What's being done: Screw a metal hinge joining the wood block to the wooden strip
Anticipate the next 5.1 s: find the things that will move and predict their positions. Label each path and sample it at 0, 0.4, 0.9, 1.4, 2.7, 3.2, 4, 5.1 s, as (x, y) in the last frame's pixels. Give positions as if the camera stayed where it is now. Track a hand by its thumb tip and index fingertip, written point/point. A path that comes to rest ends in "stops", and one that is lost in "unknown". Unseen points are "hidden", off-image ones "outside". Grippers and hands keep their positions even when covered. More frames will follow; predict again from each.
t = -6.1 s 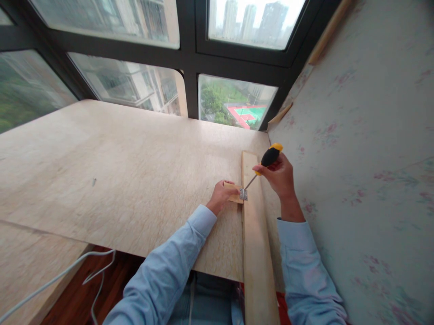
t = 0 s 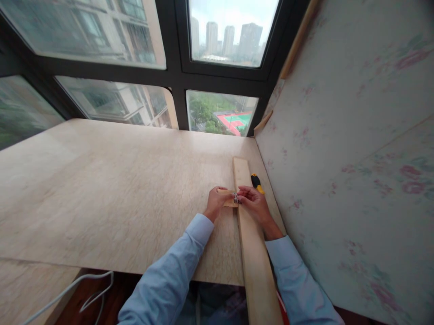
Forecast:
yellow and black screwdriver: (260, 189) (260, 189) (260, 189) (260, 189) (265, 186) (270, 185) (264, 187) (261, 187)
right hand: (238, 197)/(239, 189) (239, 199)/(239, 190) (237, 201)/(237, 193) (237, 201)/(236, 196) (269, 187)/(265, 180) (267, 188)/(271, 180) (259, 191)/(262, 183) (257, 191)/(258, 179)

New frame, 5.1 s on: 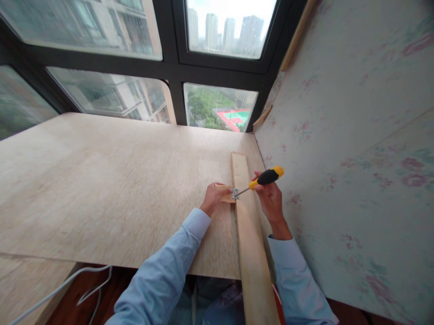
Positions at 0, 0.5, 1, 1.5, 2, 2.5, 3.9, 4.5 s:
yellow and black screwdriver: (258, 182) (255, 178) (250, 177) (253, 179) (249, 176) stops
right hand: (254, 186)/(256, 175) (244, 183)/(253, 173) (246, 184)/(248, 170) (250, 184)/(250, 167) (252, 180)/(244, 170) (246, 183)/(246, 168) (245, 185)/(245, 171) (246, 185)/(246, 173)

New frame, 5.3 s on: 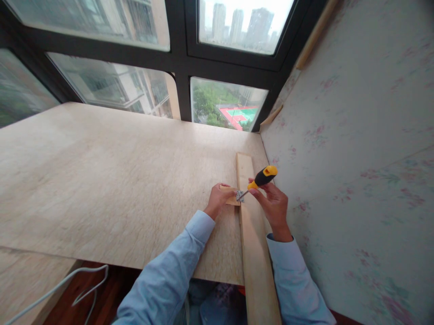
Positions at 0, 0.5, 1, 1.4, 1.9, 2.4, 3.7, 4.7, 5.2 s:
yellow and black screwdriver: (257, 182) (260, 181) (262, 184) (259, 182) (265, 186) (261, 182) (270, 192) (259, 206) (259, 206)
small wood block with metal hinge: (233, 197) (233, 196) (232, 197) (233, 197) (232, 197) (232, 196) (253, 198) (249, 198) (249, 198)
left hand: (238, 193)/(231, 188) (238, 192)/(230, 188) (236, 191)/(230, 188) (235, 190)/(230, 187) (234, 189)/(230, 187) (233, 189)/(230, 187) (249, 205)/(248, 197) (221, 195)/(218, 209) (205, 211)/(210, 201)
right hand: (251, 189)/(253, 181) (263, 187)/(258, 172) (261, 187)/(261, 174) (258, 189)/(258, 174) (263, 190)/(261, 180) (255, 189)/(258, 175) (265, 194)/(267, 192) (269, 214)/(272, 202) (239, 229)/(253, 207)

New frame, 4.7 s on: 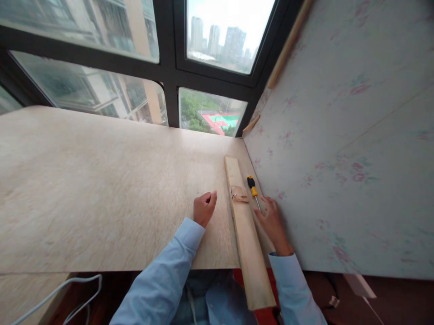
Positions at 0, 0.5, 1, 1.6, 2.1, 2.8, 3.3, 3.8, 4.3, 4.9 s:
small wood block with metal hinge: (239, 193) (239, 193) (239, 193) (241, 191) (242, 190) (223, 183) (221, 192) stops
left hand: (215, 193)/(213, 206) (201, 210)/(205, 199) (200, 212)/(205, 203) (203, 208)/(206, 203) (203, 210)/(207, 204) (203, 210)/(207, 204) (204, 209)/(207, 206) (203, 209)/(206, 207) (198, 206)/(202, 204) (199, 209)/(203, 206)
right hand: (256, 206)/(258, 196) (232, 222)/(242, 202) (235, 217)/(245, 198) (250, 203)/(245, 182) (247, 195)/(244, 179) (216, 195)/(214, 171) (208, 205)/(205, 200) (209, 226)/(211, 232) (209, 219)/(209, 222) (210, 219)/(208, 221)

